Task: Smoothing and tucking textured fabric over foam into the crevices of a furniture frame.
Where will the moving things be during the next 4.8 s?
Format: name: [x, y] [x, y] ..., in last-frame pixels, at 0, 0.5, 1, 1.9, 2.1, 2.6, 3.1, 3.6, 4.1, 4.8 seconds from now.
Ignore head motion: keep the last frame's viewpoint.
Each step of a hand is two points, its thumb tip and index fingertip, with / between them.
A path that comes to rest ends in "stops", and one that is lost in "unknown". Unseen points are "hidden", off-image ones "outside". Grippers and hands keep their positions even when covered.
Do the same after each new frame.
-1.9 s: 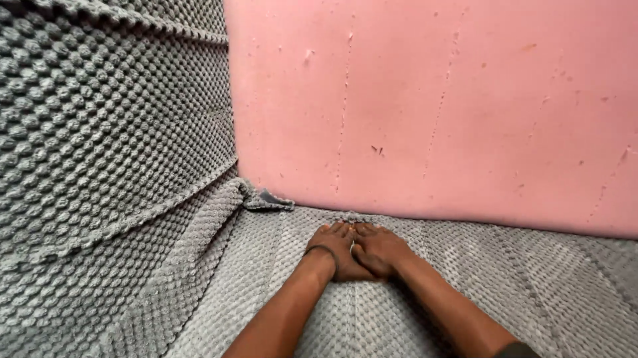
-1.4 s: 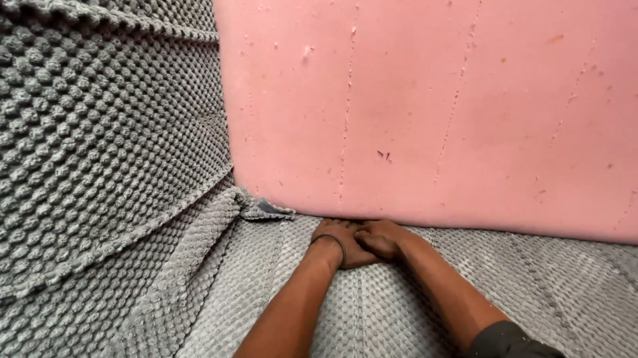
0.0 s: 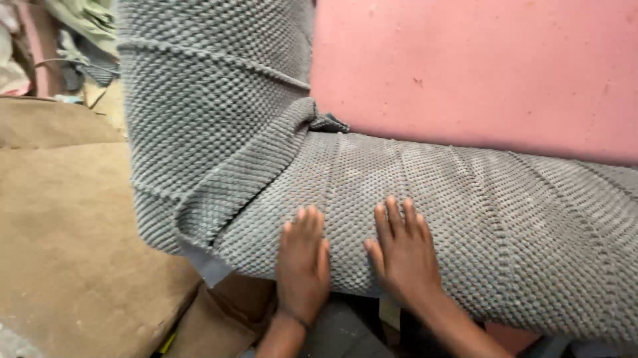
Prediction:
grey textured fabric cover: [429, 219] [434, 225] [435, 235] [429, 195] [471, 212] [552, 265] [617, 304] outside outside outside
left hand: [324, 243]/[320, 214] [312, 293]/[310, 253] [324, 242]/[323, 205] [362, 137]/[352, 136] [352, 136]/[345, 135] [480, 216]/[450, 208] outside outside outside outside
right hand: [363, 247]/[374, 209] [314, 299]/[307, 263] [323, 259]/[317, 221] [346, 143]/[347, 136] [377, 151]/[381, 132] [552, 298]/[596, 273] outside outside outside outside

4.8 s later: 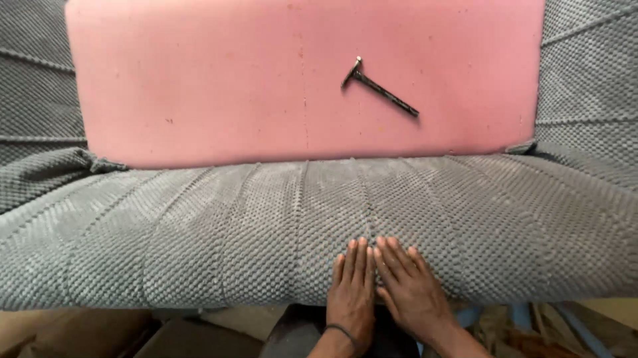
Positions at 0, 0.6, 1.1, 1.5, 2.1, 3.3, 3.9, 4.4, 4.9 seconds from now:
grey textured fabric cover: [304, 229] [298, 224] [292, 229] [297, 232] [307, 220] [306, 210] [315, 204] [312, 204] [305, 226]
left hand: [377, 293]/[373, 250] [374, 244]/[372, 220] [376, 244]/[374, 212] [375, 273]/[368, 199] [377, 258]/[369, 195] [394, 175]/[357, 163] [378, 164]/[356, 162] [374, 156]/[357, 160] [362, 161]/[354, 165]
right hand: [379, 286]/[375, 250] [375, 263]/[371, 218] [383, 245]/[371, 213] [380, 223]/[367, 203] [355, 184]/[376, 186] [357, 150]/[365, 158] [367, 166]/[359, 166] [362, 165]/[364, 171] [439, 217]/[443, 198]

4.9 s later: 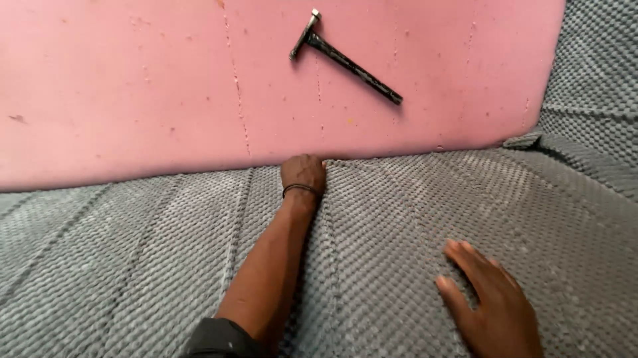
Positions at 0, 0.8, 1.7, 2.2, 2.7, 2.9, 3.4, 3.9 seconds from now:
grey textured fabric cover: [249, 264] outside [338, 344] [339, 305] [334, 285] [335, 283] [337, 280] [334, 266]
left hand: [322, 164]/[312, 169] outside [446, 356]/[463, 335] [446, 330]/[444, 281] [433, 295]/[428, 256] [443, 301]/[433, 257] [445, 289]/[435, 254] [498, 239]/[421, 203]
right hand: [435, 281]/[441, 248] outside outside/[458, 330] [449, 343]/[437, 272] [473, 257]/[478, 255] [419, 239]/[446, 232] [420, 189]/[434, 201] [385, 185]/[405, 187]

